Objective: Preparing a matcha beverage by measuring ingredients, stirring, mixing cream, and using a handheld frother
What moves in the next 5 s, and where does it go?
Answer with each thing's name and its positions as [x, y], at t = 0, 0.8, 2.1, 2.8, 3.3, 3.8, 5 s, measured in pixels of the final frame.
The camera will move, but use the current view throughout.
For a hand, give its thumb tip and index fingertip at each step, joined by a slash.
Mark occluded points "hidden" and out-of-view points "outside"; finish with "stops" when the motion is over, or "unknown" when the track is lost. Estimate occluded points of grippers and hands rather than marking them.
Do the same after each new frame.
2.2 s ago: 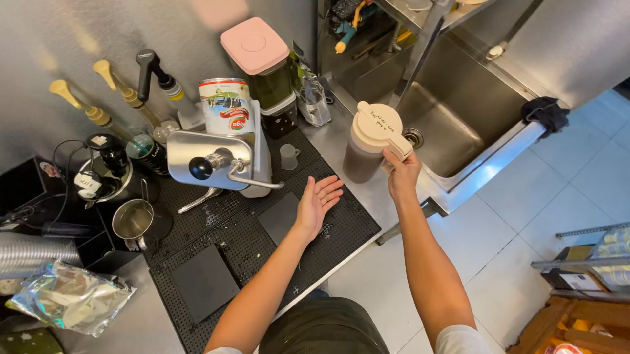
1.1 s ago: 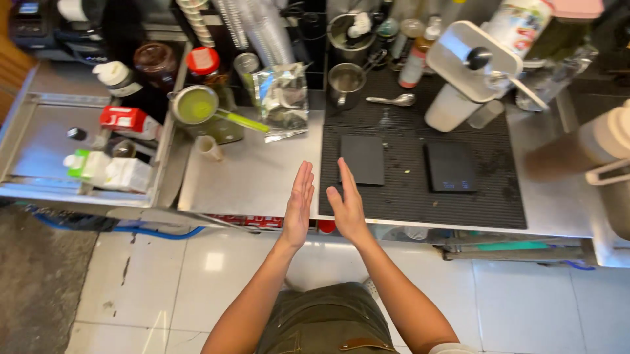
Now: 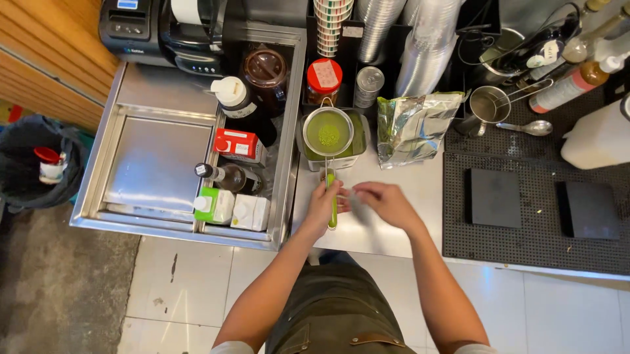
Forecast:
green-handled mesh sieve: [328, 140] [317, 136] [320, 134] [317, 136] [314, 136] [315, 137] [326, 138]
silver foil matcha pouch: [415, 130] [411, 142] [395, 133] [399, 127] stops
left hand: [338, 180]/[344, 184] [317, 187]/[327, 189] [317, 183]/[328, 186] [316, 184]/[323, 192] stops
right hand: [359, 195]/[354, 187] [426, 123]/[426, 123] [401, 108]/[408, 105] [347, 139]/[346, 133] [344, 159]/[342, 153] [367, 168]/[373, 154] [358, 179]/[369, 166]

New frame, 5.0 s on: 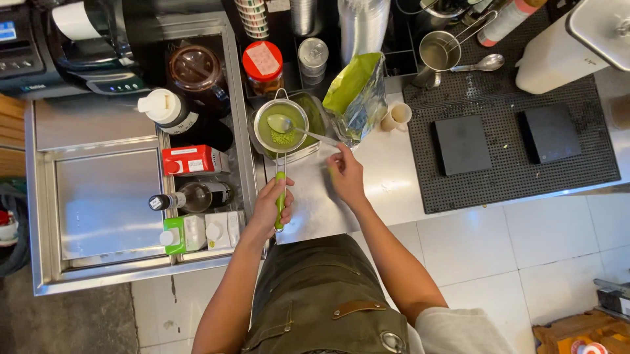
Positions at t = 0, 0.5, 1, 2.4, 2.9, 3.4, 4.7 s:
green-handled mesh sieve: [281, 134] [292, 147] [330, 183] stops
matcha-dusted metal spoon: [297, 130] [306, 145] [346, 179] [344, 188] [327, 193] [337, 199] [332, 195]
clear square matcha container: [293, 132] [303, 144] [336, 179] stops
left hand: [283, 180]/[292, 186] [289, 193]/[297, 201] [325, 230]/[332, 235] [319, 229]/[324, 238] stops
right hand: [328, 160]/[336, 144] [336, 165]/[329, 154] [371, 205]/[376, 189] [340, 214]/[350, 212] [335, 216]/[339, 210] [335, 221]/[343, 221] [332, 199]/[346, 205]

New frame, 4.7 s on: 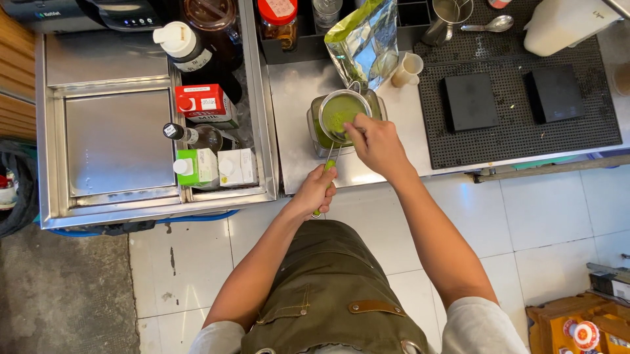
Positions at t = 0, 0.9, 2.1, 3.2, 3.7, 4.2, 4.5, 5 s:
matcha-dusted metal spoon: [345, 128] [338, 118] [358, 133] [349, 130] [351, 119] [350, 119] [350, 126] [354, 124]
right hand: [346, 126]/[360, 132] [334, 116]/[346, 121] [372, 142]/[375, 142] [354, 122]/[364, 122] [360, 126]/[369, 123] [360, 126]/[369, 126] [360, 122]/[368, 121] [368, 117]/[375, 123]

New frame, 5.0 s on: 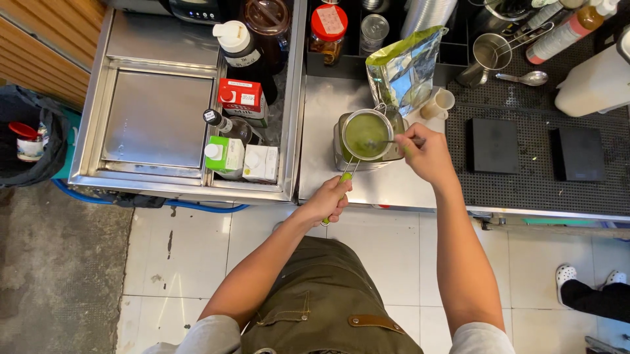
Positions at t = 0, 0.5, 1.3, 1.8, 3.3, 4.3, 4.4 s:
silver foil matcha pouch: [405, 71] [405, 71] [405, 71] [405, 71] [405, 71] [450, 44] [508, 32]
matcha-dusted metal spoon: [380, 144] [390, 134] [380, 151] [387, 138] [366, 153] stops
left hand: [349, 181]/[349, 191] [349, 182]/[348, 192] [351, 181]/[351, 191] [355, 184]/[358, 194] [362, 180]/[364, 189] stops
right hand: [395, 139]/[400, 146] [405, 137]/[409, 143] [391, 152]/[396, 153] [401, 152]/[405, 149] [443, 71]/[447, 60] [476, 53]/[485, 52] [535, 51]/[558, 36]

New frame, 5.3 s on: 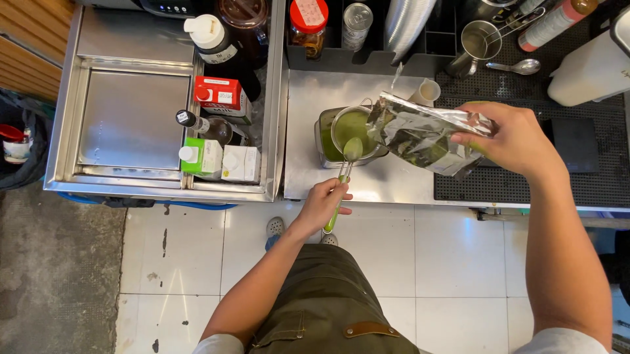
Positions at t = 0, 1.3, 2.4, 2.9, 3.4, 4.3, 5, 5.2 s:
silver foil matcha pouch: [429, 134] [409, 125] [405, 129] [411, 126] [427, 131] [445, 129] [411, 85] [416, 84]
right hand: [452, 141]/[462, 112] [431, 116]/[446, 84] [423, 119]/[436, 91] [430, 112]/[442, 89] [463, 135]/[465, 115] [446, 165]/[458, 148] [398, 121]/[413, 116] [397, 121]/[413, 118]

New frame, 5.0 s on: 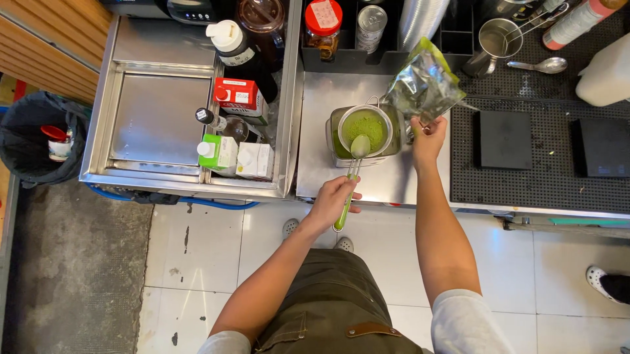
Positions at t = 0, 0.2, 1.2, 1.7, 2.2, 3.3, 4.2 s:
matcha-dusted metal spoon: [358, 153] [357, 153] [373, 149] [385, 144] [372, 142] [362, 140] [362, 143]
left hand: [353, 181]/[361, 186] [353, 180]/[361, 187] [354, 182]/[351, 171] [354, 183]/[355, 170] [352, 181]/[356, 174] [356, 179]/[361, 177] [348, 179]/[357, 184]
right hand: [412, 121]/[428, 116] [411, 121]/[428, 119] [377, 170]/[376, 166] [393, 159]/[398, 152] [378, 155]/[380, 152] [373, 150]/[378, 148] [378, 154]/[380, 150]

